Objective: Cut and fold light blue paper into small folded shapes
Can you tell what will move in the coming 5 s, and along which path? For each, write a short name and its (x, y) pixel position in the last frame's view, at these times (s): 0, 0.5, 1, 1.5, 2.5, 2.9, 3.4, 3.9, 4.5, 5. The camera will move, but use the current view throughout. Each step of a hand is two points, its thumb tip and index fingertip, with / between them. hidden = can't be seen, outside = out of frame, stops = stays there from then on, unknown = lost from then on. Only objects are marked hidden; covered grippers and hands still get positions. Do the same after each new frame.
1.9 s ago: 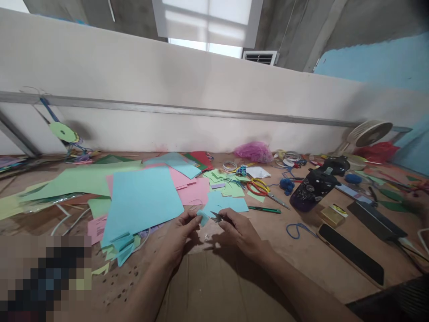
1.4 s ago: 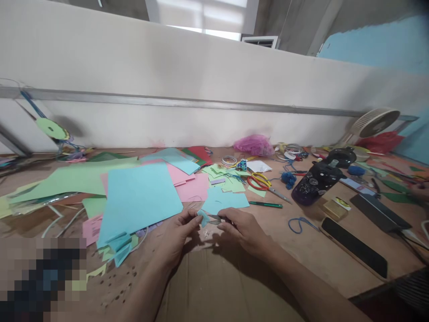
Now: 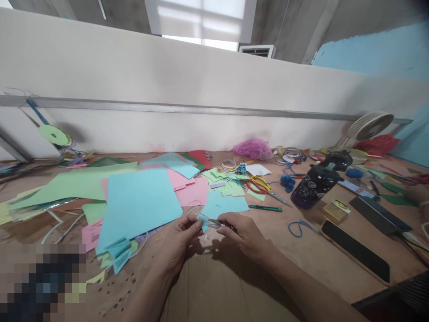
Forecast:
small folded light blue paper: (203, 223) (205, 223) (206, 224) (207, 225) (207, 225) (209, 225) (210, 227) stops
left hand: (203, 221)/(203, 222) (205, 221)/(204, 223) (206, 222)/(204, 225) (206, 221)/(203, 225) (206, 221)/(205, 225) (207, 222)/(206, 226) (210, 224)/(207, 228) stops

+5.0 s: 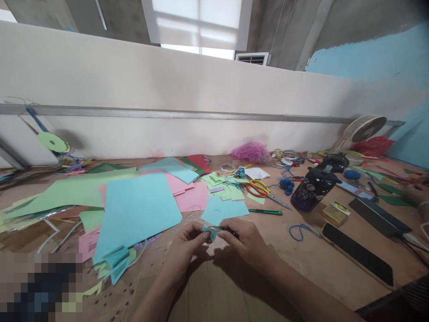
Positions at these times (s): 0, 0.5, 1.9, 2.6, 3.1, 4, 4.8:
right hand: (220, 233)/(221, 238) (221, 233)/(220, 234) (220, 233)/(220, 236) (220, 232)/(219, 235) (220, 232)/(219, 236) (220, 233)/(219, 238) (223, 230)/(221, 227)

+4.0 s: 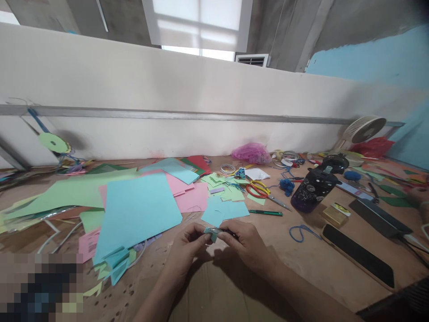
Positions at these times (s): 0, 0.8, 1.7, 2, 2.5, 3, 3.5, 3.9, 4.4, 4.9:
small thread snips: (222, 231) (224, 225) (233, 218) (227, 226) (227, 236) (229, 231) (229, 226) (229, 228) (228, 232) (228, 231)
left hand: (214, 234)/(210, 237) (213, 233)/(210, 236) (218, 238)/(216, 242) (214, 233)/(213, 235) (213, 231)/(211, 238) (217, 239)/(218, 234) (214, 234)/(209, 224) (216, 234)/(214, 232) (214, 231)/(215, 236) (212, 240)/(215, 246)
right hand: (220, 234)/(220, 239) (223, 231)/(221, 228) (228, 220)/(233, 228) (220, 235)/(222, 236) (218, 244)/(222, 243) (227, 237)/(223, 234) (223, 230)/(223, 232) (223, 230)/(221, 234) (222, 236)/(223, 239) (221, 238)/(222, 240)

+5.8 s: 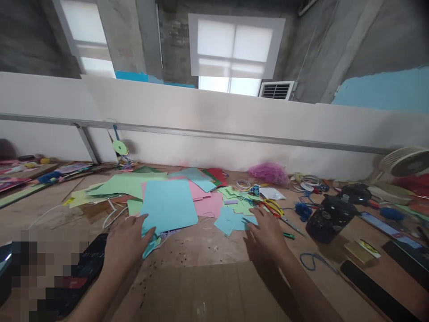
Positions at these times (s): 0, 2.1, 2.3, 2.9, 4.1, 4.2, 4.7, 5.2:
small thread snips: (251, 224) (260, 227) stops
light blue paper strip: (238, 220) (201, 207) (198, 203) (192, 197) (192, 198) (192, 198) (192, 198) (194, 195)
left hand: (153, 225)/(148, 216) (204, 201)/(203, 200) (206, 202)/(205, 203) (214, 207)/(213, 211) (209, 204)/(206, 205) (209, 204)/(205, 206) (209, 203)/(207, 207) (212, 205)/(203, 210)
right hand: (252, 223)/(249, 211) (215, 215)/(209, 211) (213, 210)/(211, 208) (214, 207)/(219, 208) (216, 204)/(218, 203) (216, 204)/(218, 204) (217, 203)/(219, 205) (218, 201)/(220, 205)

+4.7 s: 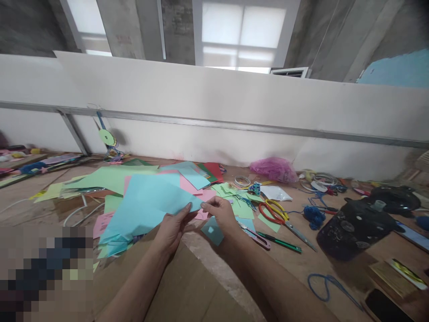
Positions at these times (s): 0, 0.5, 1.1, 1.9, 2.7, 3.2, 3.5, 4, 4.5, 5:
light blue paper strip: (173, 198) (176, 194) (172, 190) (178, 189) (172, 191) (180, 191) (193, 187) (195, 189) (204, 202) (207, 213)
left hand: (193, 205)/(191, 208) (196, 207)/(186, 212) (194, 206)/(185, 211) (199, 208)/(192, 215) (193, 204)/(186, 207) (195, 207)/(192, 208) (194, 205)/(198, 208) (195, 205)/(193, 214) stops

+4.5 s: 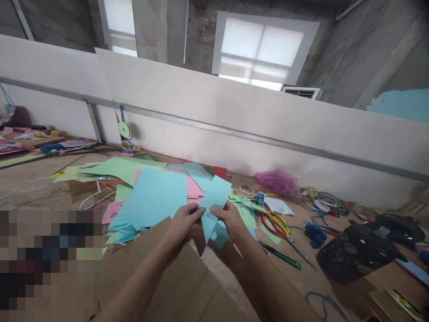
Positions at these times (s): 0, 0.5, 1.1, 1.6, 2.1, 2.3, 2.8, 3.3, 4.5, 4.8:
light blue paper strip: (213, 204) (215, 214) (218, 218) (216, 217) (215, 204) (215, 203) (217, 202) (219, 200) (214, 197) (212, 197)
left hand: (209, 209)/(205, 216) (205, 208)/(205, 215) (203, 204)/(205, 219) (204, 206)/(204, 218) (200, 203)/(198, 215) (201, 204)/(200, 214) (204, 205)/(201, 215) (203, 203)/(205, 216) stops
right hand: (211, 209)/(212, 203) (215, 209)/(216, 205) (221, 205)/(217, 207) (216, 207)/(215, 203) (211, 210)/(215, 203) (211, 210)/(214, 202) (214, 204)/(213, 203) unknown

